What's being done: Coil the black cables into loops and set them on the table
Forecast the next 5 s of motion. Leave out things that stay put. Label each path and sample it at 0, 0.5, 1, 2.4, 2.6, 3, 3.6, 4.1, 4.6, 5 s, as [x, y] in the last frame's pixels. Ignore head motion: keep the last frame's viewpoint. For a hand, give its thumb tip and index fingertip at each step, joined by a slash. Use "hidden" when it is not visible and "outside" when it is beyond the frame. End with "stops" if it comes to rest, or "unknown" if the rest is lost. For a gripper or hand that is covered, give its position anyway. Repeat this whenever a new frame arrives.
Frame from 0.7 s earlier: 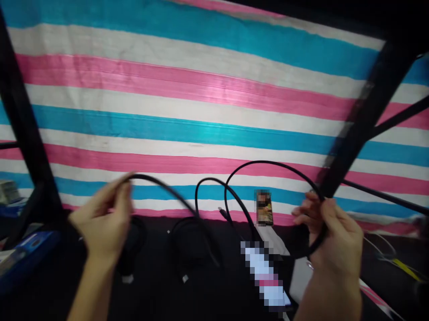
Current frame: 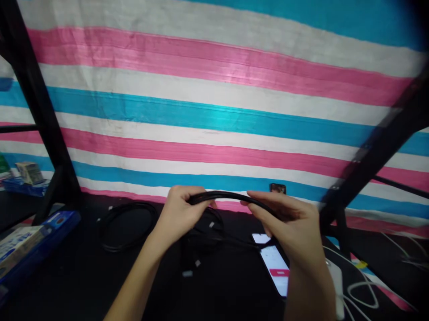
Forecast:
black HDMI cable: [227, 218] [212, 203] [214, 200] [230, 202] [231, 200] [215, 207] [200, 176] [201, 178] [218, 195] [203, 200]
left hand: [214, 196]/[214, 205] [189, 184]/[187, 197] [196, 178]/[192, 176] [216, 194]/[210, 211] [218, 193]/[210, 210] [204, 190]/[190, 206] [174, 169]/[167, 180] [172, 172]/[173, 190] [199, 181]/[194, 187] [189, 177]/[180, 195]
right hand: [249, 202]/[246, 190] [237, 189]/[228, 183] [233, 193]/[229, 199] [253, 181]/[241, 178] [257, 179]/[245, 177] [239, 186]/[233, 188] [249, 175]/[232, 190] [226, 182]/[225, 174] [232, 185]/[247, 206] [219, 185]/[222, 207]

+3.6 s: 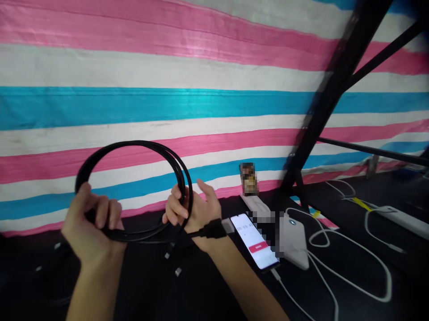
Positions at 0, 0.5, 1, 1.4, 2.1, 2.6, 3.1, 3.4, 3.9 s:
black HDMI cable: [135, 191] [144, 189] [170, 204] [151, 218] [177, 184] [146, 186] [157, 215] [181, 181] [177, 178]
left hand: [99, 188]/[89, 209] [106, 190]/[110, 214] [145, 192]/[140, 202] [122, 195]/[111, 224] [161, 183]/[155, 188] [84, 188]/[115, 191] [133, 184]/[144, 203] [151, 183]/[142, 184] [157, 185]/[164, 189]
right hand: [198, 174]/[180, 198] [169, 190]/[172, 178] [184, 188]/[206, 207] [171, 191]/[181, 215] [202, 171]/[203, 195] [190, 177]/[178, 182] [180, 188]/[191, 197] [217, 172]/[219, 194] [205, 178]/[208, 199]

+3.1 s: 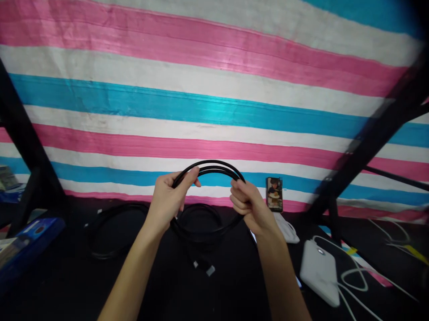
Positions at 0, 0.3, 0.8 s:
black HDMI cable: [208, 199] [231, 176] [226, 173]
left hand: [197, 168]/[196, 187] [201, 172]/[189, 172] [203, 176]/[206, 181]
right hand: [234, 180]/[235, 191] [276, 171]/[267, 193] [264, 175]/[256, 196]

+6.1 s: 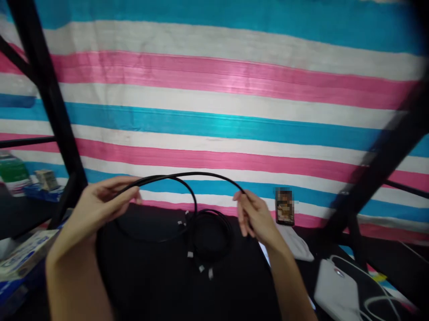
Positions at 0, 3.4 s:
black HDMI cable: [168, 205] [218, 189]
left hand: [140, 189]/[140, 180] [194, 189]/[185, 183]
right hand: [238, 194]/[231, 199] [282, 194]/[266, 198]

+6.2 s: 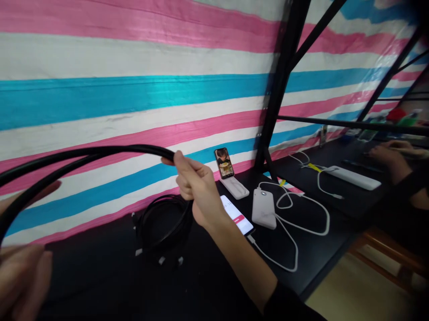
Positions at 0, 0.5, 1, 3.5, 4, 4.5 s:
black HDMI cable: [90, 192] [30, 206] [54, 191] [122, 177] [130, 201] [138, 223]
right hand: [175, 153]/[158, 160] [128, 185]/[128, 203] [143, 172]/[138, 185] [141, 173]/[133, 198] unknown

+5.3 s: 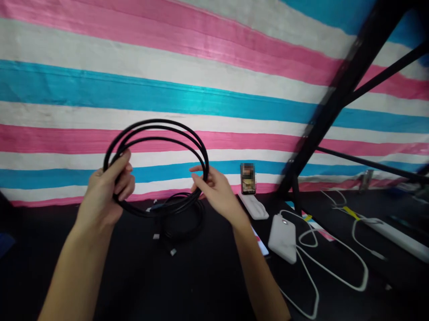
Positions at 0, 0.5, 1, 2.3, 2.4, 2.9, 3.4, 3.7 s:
black HDMI cable: [156, 168] [142, 154] [165, 160] [178, 222] stops
right hand: [192, 176]/[190, 170] [169, 191]/[171, 187] [206, 178]/[201, 168] [204, 202]/[204, 199] [207, 206]/[207, 202] [210, 213]/[209, 202] [194, 219]/[200, 202] [192, 208]/[193, 204]

